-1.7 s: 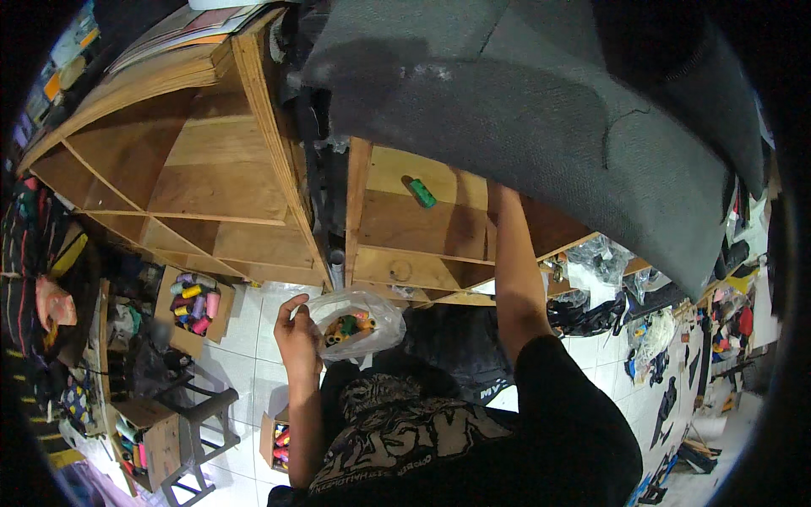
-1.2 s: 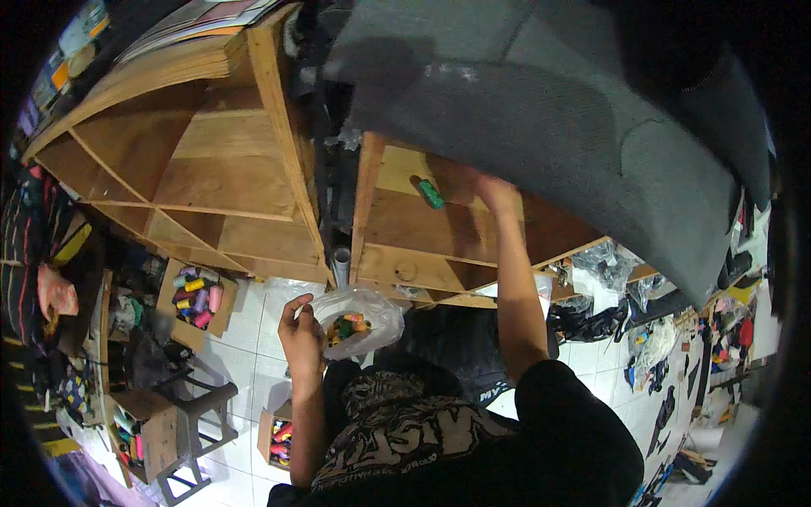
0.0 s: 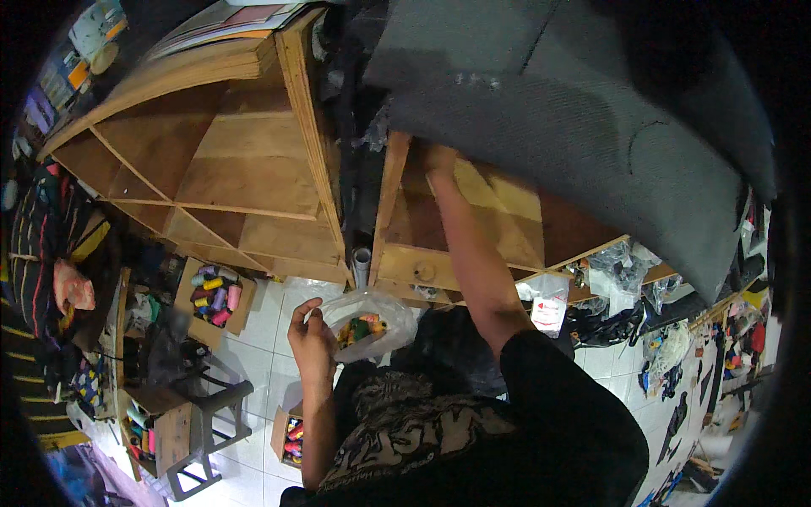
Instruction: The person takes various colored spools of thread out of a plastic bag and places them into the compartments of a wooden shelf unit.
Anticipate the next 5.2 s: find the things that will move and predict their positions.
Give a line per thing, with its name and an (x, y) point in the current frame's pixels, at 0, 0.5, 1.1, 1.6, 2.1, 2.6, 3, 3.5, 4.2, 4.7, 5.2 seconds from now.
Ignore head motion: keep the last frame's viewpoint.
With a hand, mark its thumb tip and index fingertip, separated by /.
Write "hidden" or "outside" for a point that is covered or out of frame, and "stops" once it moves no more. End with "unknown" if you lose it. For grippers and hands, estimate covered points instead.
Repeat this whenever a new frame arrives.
clear plastic bag of thread spools: (367, 326) (379, 327) (408, 348) (427, 353) (412, 335) (396, 326) (395, 326) (394, 325) (385, 324) (378, 323) (377, 322)
dark green thread spool: hidden hidden hidden hidden (426, 340) (466, 182) (457, 168) (456, 164) (456, 164) (456, 164) hidden
yellow thread spool with red label: hidden hidden hidden hidden (457, 353) (462, 262) (463, 204) stops
left hand: (317, 310)/(320, 303) (334, 307)/(339, 296) (383, 324)/(390, 312) (404, 322)/(411, 311) (389, 308)/(395, 298) (349, 299)/(353, 291) (347, 303)/(352, 294) (347, 298)/(351, 291) (333, 305)/(337, 298) (328, 304)/(331, 296) (323, 304)/(327, 297)
right hand: (415, 131)/(424, 128) (351, 342)/(344, 332) (369, 360)/(360, 346) (400, 355)/(390, 338) (442, 345)/(417, 328) (453, 194)/(466, 160) (449, 179)/(473, 154) (478, 170)/(487, 167) (425, 133)/(428, 114) (458, 146)/(457, 132) (451, 135)/(459, 110)

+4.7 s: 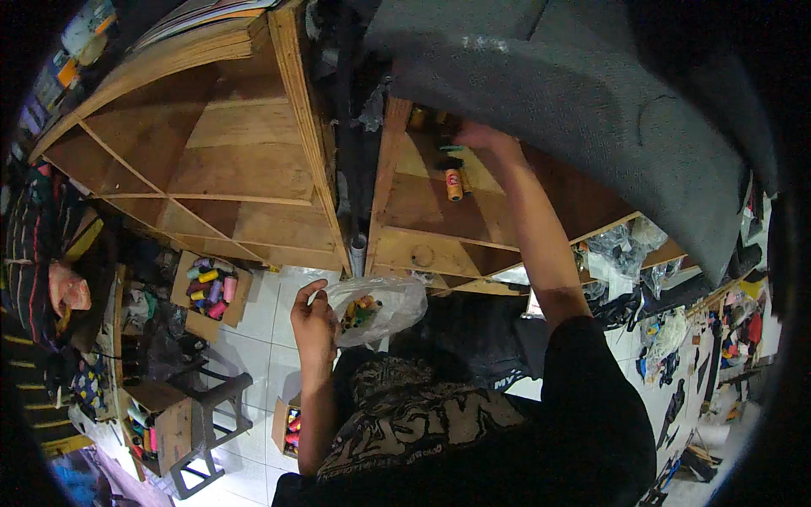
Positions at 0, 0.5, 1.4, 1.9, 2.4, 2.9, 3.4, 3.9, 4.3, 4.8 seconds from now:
clear plastic bag of thread spools: (375, 309) (373, 309) (376, 309) (373, 309) (367, 309) (368, 306) (368, 309) (369, 315) (352, 343) (341, 353)
yellow thread spool with red label: (454, 185) (454, 185) (454, 185) (454, 185) (455, 188) (451, 125) hidden hidden hidden hidden
slim yellow thread spool: (465, 181) (465, 181) (465, 181) (465, 181) (465, 181) (465, 181) (457, 183) (464, 188) (353, 289) (304, 299)
left hand: (323, 292)/(326, 284) (318, 293)/(322, 285) (323, 289)/(326, 280) (318, 293)/(322, 286) (314, 294)/(318, 285) (311, 292)/(315, 284) (316, 292)/(319, 283) (317, 280)/(320, 279) (337, 286)/(315, 253) (323, 293)/(302, 264)
right hand: (450, 128)/(449, 114) (443, 118)/(450, 93) (460, 156)/(458, 140) (435, 117)/(451, 94) (444, 169)/(460, 147) (455, 108)/(467, 87) (450, 159)/(467, 148) (464, 155)/(459, 148) (374, 243)/(353, 226) (361, 274)/(339, 246)

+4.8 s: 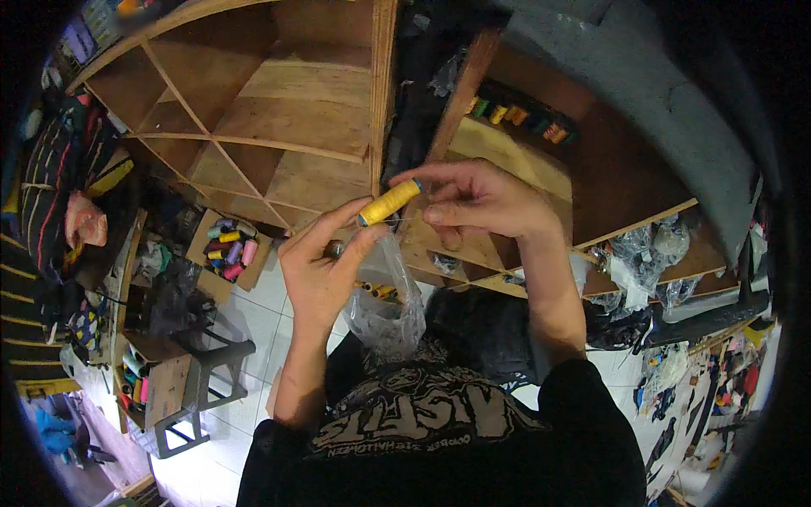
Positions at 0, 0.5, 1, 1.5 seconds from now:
clear plastic bag of thread spools: (384, 298) (368, 292) (377, 290) (358, 298)
slim yellow thread spool: (389, 203) (355, 195) (365, 229) (336, 240)
left hand: (377, 234)/(361, 201) (348, 217)/(332, 199) (364, 243)/(358, 223) (343, 247)/(338, 230)
right hand: (424, 214)/(400, 191) (438, 258)/(428, 264) (386, 215)/(389, 202) (376, 239)/(375, 229)

